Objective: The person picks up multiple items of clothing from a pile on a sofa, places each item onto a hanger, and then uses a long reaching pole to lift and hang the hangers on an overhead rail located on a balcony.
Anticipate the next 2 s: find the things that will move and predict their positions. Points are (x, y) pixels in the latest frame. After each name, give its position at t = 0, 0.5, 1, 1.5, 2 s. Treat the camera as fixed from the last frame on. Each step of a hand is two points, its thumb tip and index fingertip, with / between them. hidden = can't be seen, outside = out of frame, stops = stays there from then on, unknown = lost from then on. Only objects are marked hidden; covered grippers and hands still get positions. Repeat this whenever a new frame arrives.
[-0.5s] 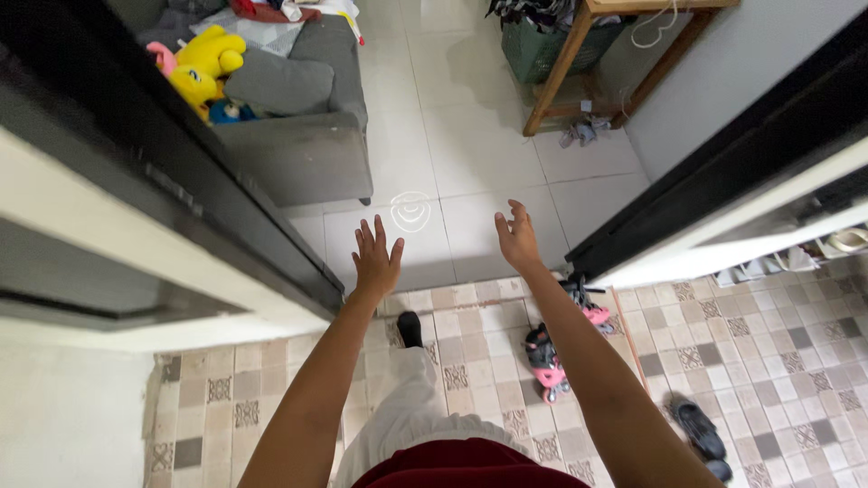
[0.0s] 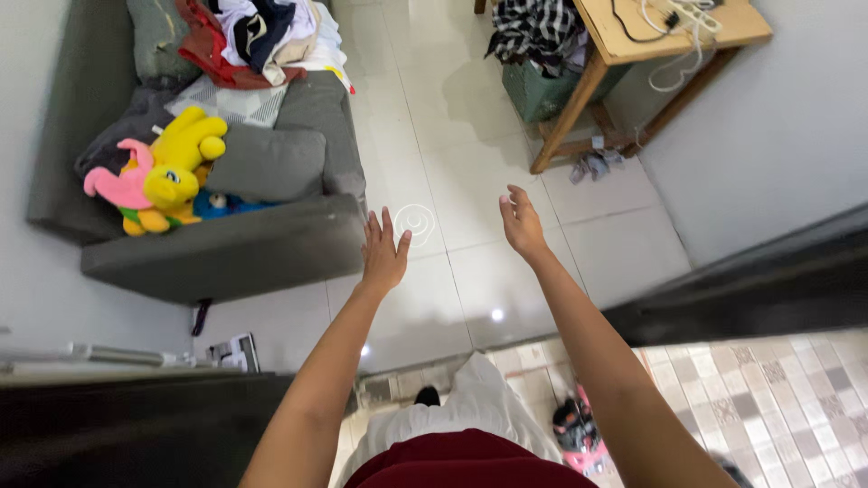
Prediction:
left hand: (410, 233)/(384, 208) (421, 93)/(396, 79) (375, 46)/(350, 36) outside (351, 14)/(328, 20)
right hand: (503, 197)/(512, 186) (521, 57)/(526, 53) outside outside outside

